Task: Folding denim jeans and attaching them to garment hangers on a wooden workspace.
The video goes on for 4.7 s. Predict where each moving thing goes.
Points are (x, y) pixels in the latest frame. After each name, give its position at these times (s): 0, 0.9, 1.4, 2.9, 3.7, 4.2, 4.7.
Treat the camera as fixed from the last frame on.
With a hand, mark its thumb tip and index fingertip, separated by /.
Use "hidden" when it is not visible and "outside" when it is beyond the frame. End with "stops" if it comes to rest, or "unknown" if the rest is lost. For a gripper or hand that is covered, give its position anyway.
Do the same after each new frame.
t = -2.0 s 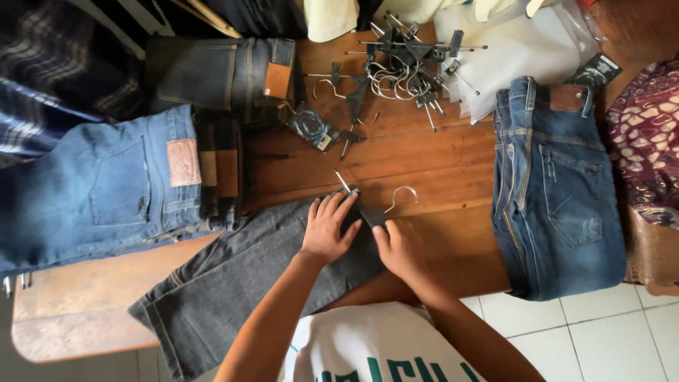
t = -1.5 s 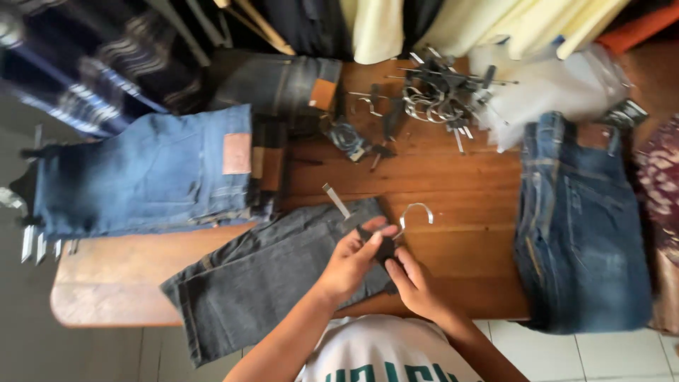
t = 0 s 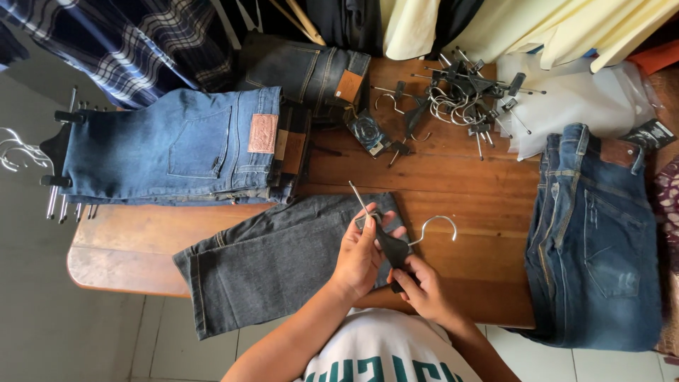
folded dark gray jeans: (282, 260) (282, 260) (282, 260) (284, 248) (283, 246) (284, 249) (295, 249)
black clip hanger with metal hook: (394, 248) (434, 236) (435, 230) (426, 221) (407, 225) stops
left hand: (368, 221)/(373, 206) (384, 264)/(377, 231) (388, 199)/(379, 183) (382, 197)/(380, 194) (380, 197)/(380, 192) (381, 196)/(381, 192) (391, 237)/(395, 235)
right hand: (397, 274)/(393, 274) (429, 256)/(438, 257) (427, 248)/(444, 252) (411, 196)/(412, 198) (400, 192)/(406, 198) (395, 193)/(400, 197) (425, 242)/(433, 238)

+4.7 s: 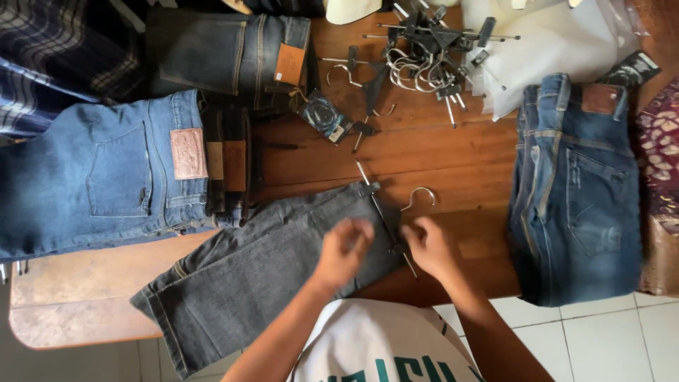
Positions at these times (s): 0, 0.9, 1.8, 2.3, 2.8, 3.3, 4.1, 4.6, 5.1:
folded dark gray jeans: (263, 268) (257, 277) (252, 280) (255, 274) stops
black clip hanger with metal hook: (389, 214) (385, 243) (388, 239) (387, 237) (385, 233) (383, 236) (387, 234) stops
left hand: (368, 236)/(373, 233) (364, 291)/(378, 296) (374, 287)/(378, 298) (383, 281)/(375, 294) (398, 308)/(402, 313) (380, 253)/(387, 229) (388, 251)/(391, 227) (385, 251)/(389, 227) (375, 237)/(366, 205)
right hand: (406, 231)/(415, 223) (393, 271)/(391, 281) (398, 261)/(414, 280) (394, 263)/(410, 279) (392, 265)/(401, 277) (393, 261)/(393, 267) (397, 260)/(397, 268) (392, 264)/(402, 266) (396, 262)/(405, 273)

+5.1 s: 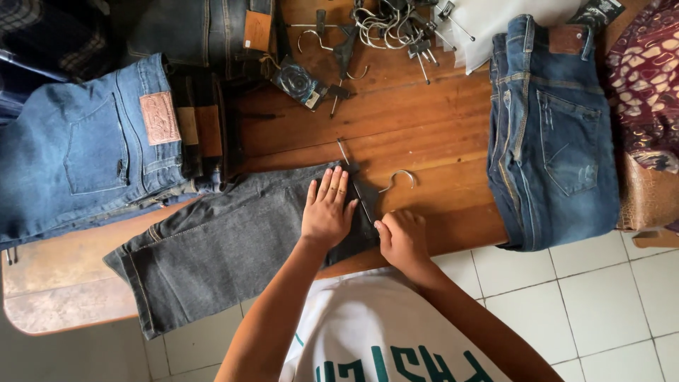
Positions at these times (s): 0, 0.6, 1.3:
left hand: (356, 203)/(345, 172) (345, 213)/(337, 191) (222, 245)/(195, 226)
right hand: (375, 221)/(385, 232) (375, 217)/(379, 222) (326, 238)/(327, 206)

